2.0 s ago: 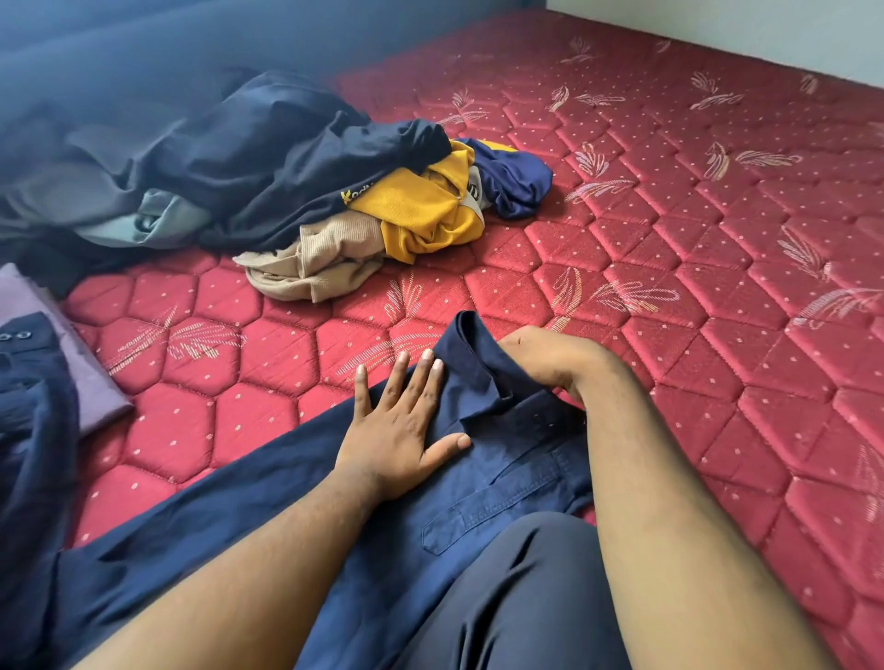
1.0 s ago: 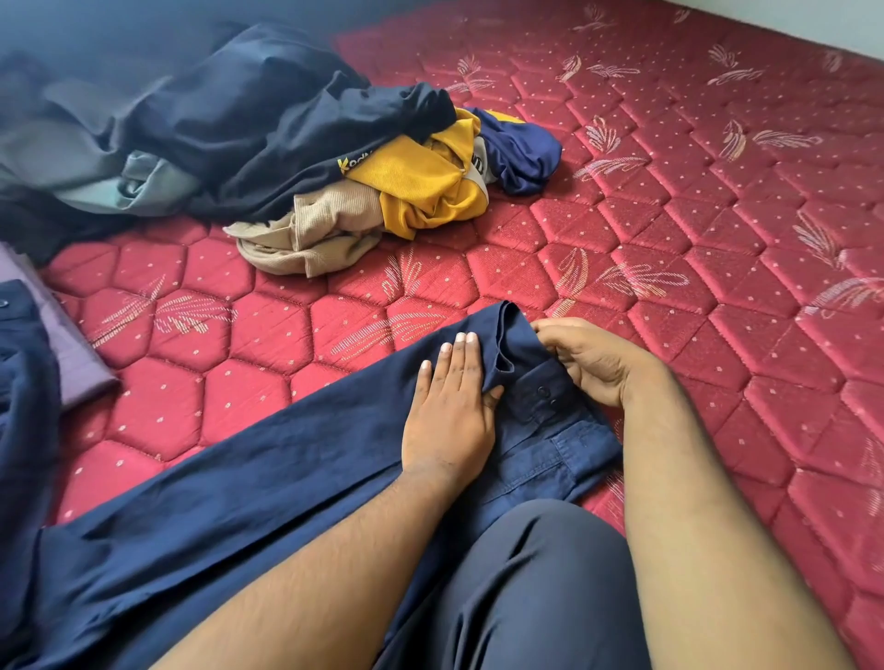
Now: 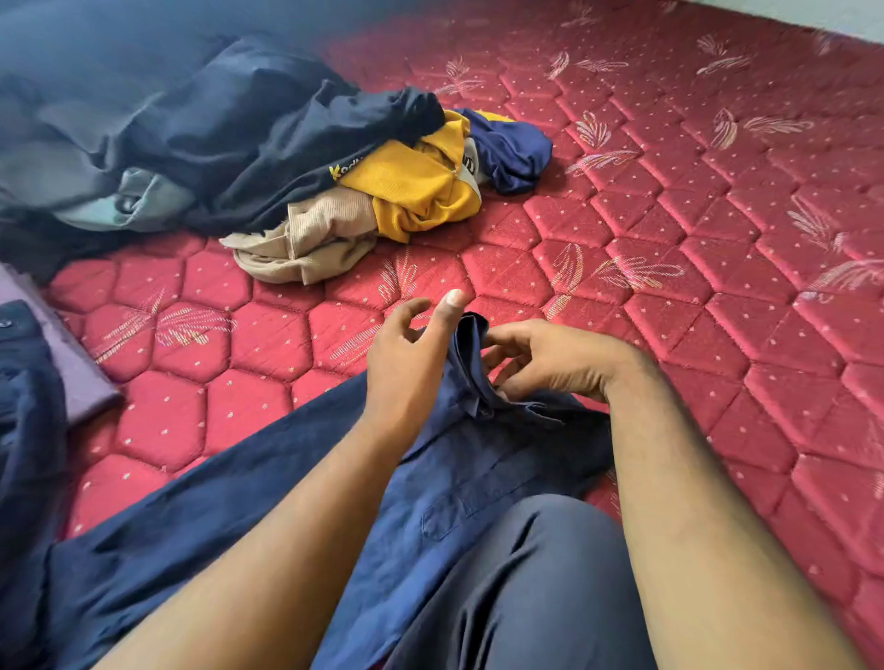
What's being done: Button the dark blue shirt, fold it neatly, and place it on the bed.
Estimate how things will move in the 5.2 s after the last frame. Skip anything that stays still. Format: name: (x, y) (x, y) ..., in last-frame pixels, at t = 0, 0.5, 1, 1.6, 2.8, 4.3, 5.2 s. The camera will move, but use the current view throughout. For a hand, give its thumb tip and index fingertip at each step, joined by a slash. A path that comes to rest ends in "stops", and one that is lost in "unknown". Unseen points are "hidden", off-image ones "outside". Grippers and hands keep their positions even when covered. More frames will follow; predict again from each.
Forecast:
dark blue button-up shirt: (256, 504) (267, 532) (261, 531) (269, 476) (292, 511) outside (213, 648)
left hand: (459, 291)/(446, 307) (425, 412)/(423, 392) (434, 388)/(415, 372) (496, 315)/(471, 288) (527, 382)/(497, 336) outside outside
right hand: (504, 399)/(461, 363) (491, 429)/(480, 411) (502, 388)/(502, 357) (535, 341)/(531, 339) (534, 331)/(525, 334) (20, 552)/outside (118, 632)/(144, 542)

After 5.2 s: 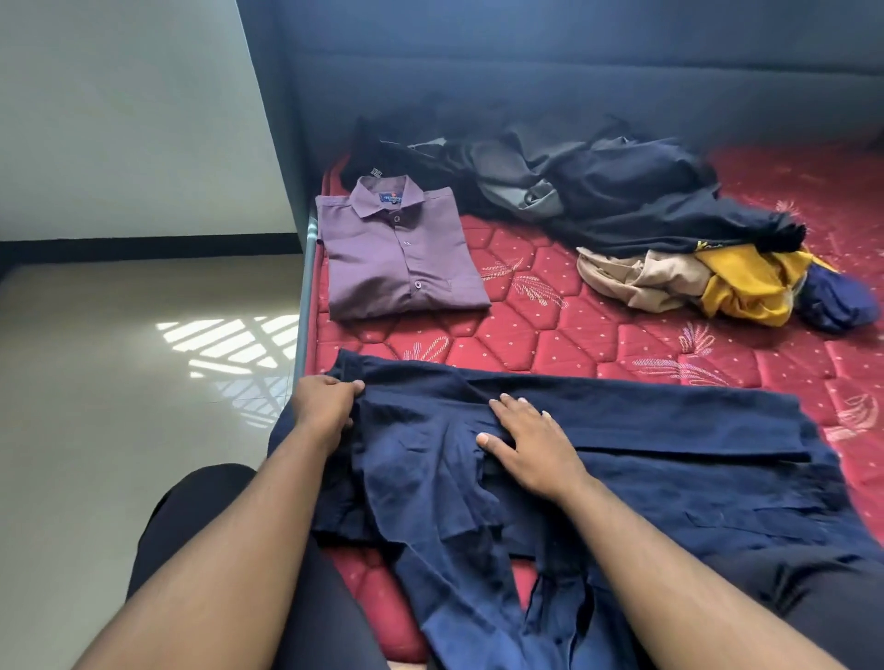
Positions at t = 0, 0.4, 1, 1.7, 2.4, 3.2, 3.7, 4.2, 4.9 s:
dark blue button-up shirt: (518, 483) (520, 473) (514, 492) (552, 470) (565, 473) (553, 468) (544, 500) (555, 471) (563, 479)
left hand: (362, 382)/(350, 394) (353, 364)/(346, 368) (458, 385)/(458, 366) (499, 383)/(492, 340) (569, 409)/(551, 362) (440, 455)/(433, 418) (427, 589)/(428, 573) (473, 398)/(479, 396) (629, 447)/(632, 399)
right hand: (480, 434)/(493, 397) (518, 393)/(497, 366) (468, 410)/(462, 400) (575, 398)/(594, 363) (665, 411)/(682, 374) (533, 521)/(512, 496) (577, 594)/(601, 582) (674, 428)/(685, 413) (697, 413)/(729, 427)

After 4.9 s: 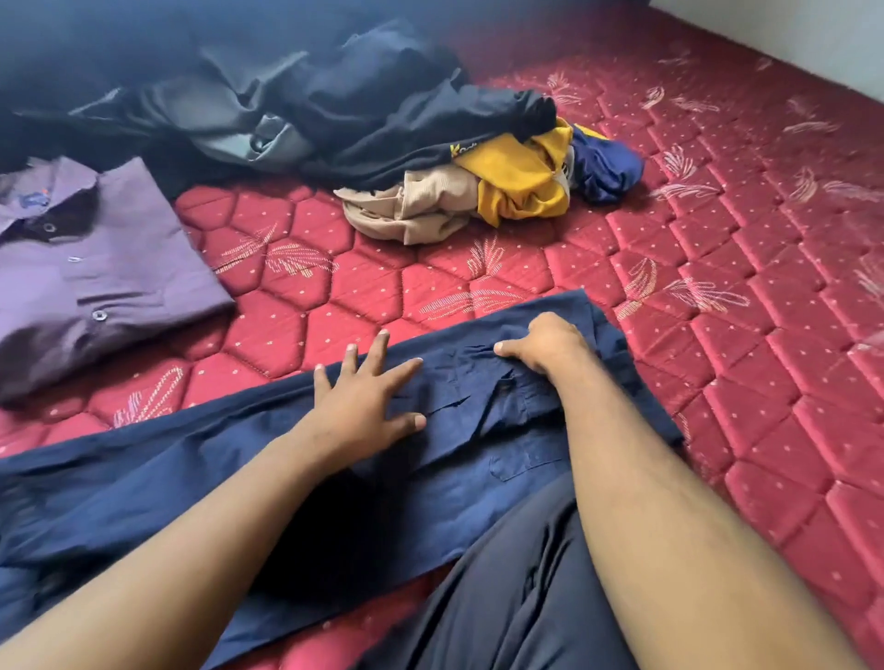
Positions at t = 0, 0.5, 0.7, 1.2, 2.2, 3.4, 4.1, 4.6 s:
dark blue button-up shirt: (366, 483) (315, 456) (316, 458) (349, 489) (307, 482) (345, 483) (338, 487) (330, 481)
left hand: (421, 419)/(418, 358) (453, 386)/(415, 331) (458, 410)/(422, 358) (309, 468)/(278, 404) (92, 420)/(62, 447) (311, 430)/(271, 389) (535, 420)/(496, 370) (566, 439)/(528, 371)
right hand: (492, 344)/(526, 346) (574, 286)/(578, 280) (575, 311)/(580, 293) (396, 403)/(389, 362) (242, 543)/(255, 514) (345, 386)/(348, 352) (571, 324)/(613, 297) (559, 351)/(576, 332)

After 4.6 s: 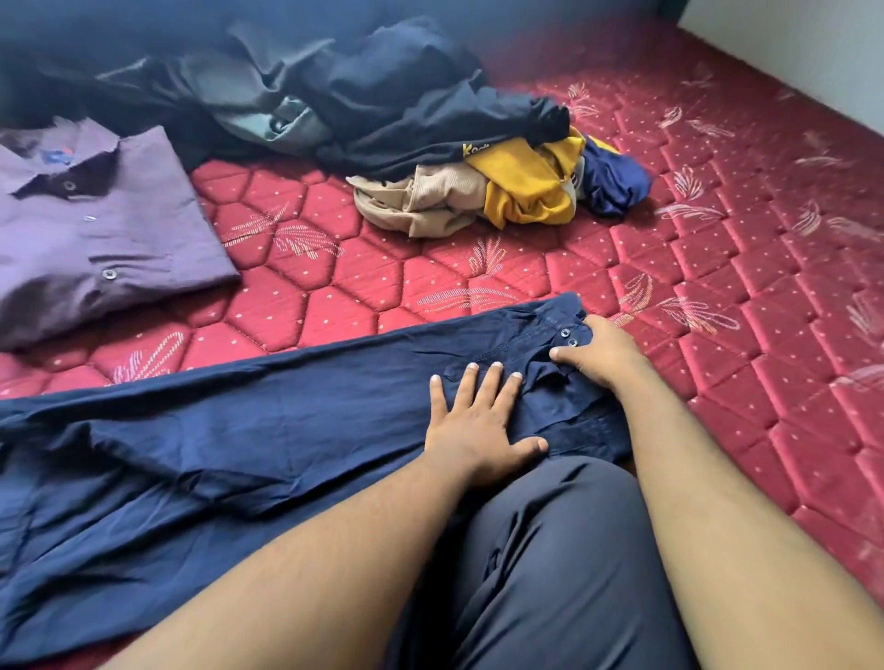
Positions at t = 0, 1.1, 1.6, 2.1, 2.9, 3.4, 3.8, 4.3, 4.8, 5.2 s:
dark blue button-up shirt: (311, 456) (265, 453) (279, 437) (263, 453) (287, 410) (307, 377) (253, 475) (369, 416) (292, 423) (268, 434)
left hand: (543, 437)/(514, 368) (477, 411)/(458, 360) (453, 383)/(431, 328) (453, 382)/(401, 317) (507, 338)/(474, 292) (502, 337)/(472, 284) (381, 320)/(370, 336) (454, 263)/(463, 226) (206, 408)/(213, 377) (180, 416)/(178, 395)
right hand: (547, 353)/(566, 336) (499, 387)/(505, 379) (492, 411)/(513, 321) (504, 476)/(494, 358) (513, 433)/(540, 415) (524, 430)/(521, 413) (337, 504)/(308, 460) (505, 402)/(469, 347) (242, 558)/(191, 465) (123, 571)/(194, 448)

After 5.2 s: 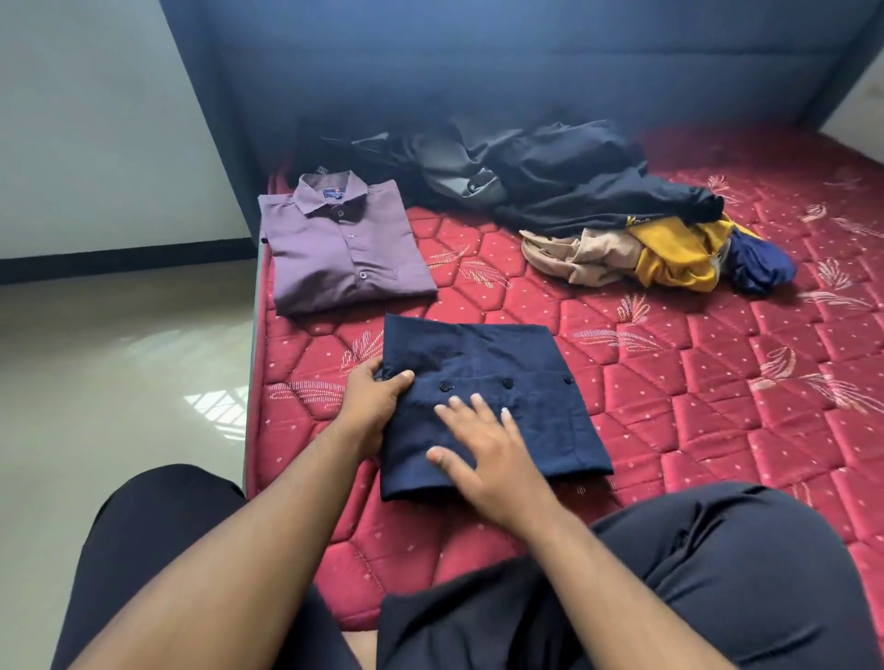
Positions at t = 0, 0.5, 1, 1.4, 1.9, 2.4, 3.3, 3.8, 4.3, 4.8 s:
dark blue button-up shirt: (486, 403) (497, 407) (492, 410) (483, 412) (473, 426) (482, 424) (481, 409) (456, 395) (460, 402) (451, 433)
left hand: (413, 381)/(416, 366) (507, 315)/(507, 293) (425, 389)/(427, 372) (413, 385)/(392, 349) (465, 369)/(447, 336) (469, 373)/(459, 341) (394, 487)/(378, 478) (407, 459)/(416, 448) (372, 360)/(377, 348) (390, 383)/(391, 384)
right hand: (426, 458)/(434, 402) (599, 346)/(602, 343) (548, 364)/(547, 352) (503, 391)/(509, 359) (481, 369)/(502, 338) (497, 382)/(533, 356) (395, 530)/(409, 450) (438, 400)/(424, 402) (538, 320)/(512, 349) (513, 390)/(516, 388)

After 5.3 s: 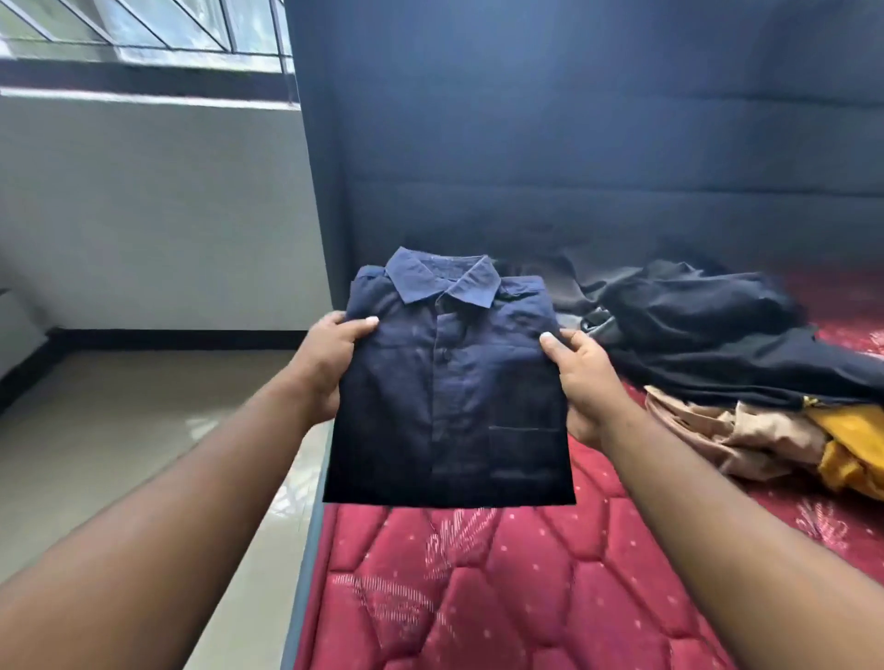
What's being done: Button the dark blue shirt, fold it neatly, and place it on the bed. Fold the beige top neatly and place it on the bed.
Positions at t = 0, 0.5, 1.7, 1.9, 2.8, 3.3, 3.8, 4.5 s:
beige ribbed top: (736, 437) (736, 437) (740, 459) (729, 521) outside outside outside outside
left hand: (377, 320)/(379, 317) (411, 379)/(370, 336) (706, 512)/(708, 482) (683, 628)/(676, 573) outside outside outside outside
right hand: (538, 337)/(534, 334) (497, 402)/(505, 380) (759, 498)/(744, 495) (703, 611)/(712, 592) outside outside outside outside

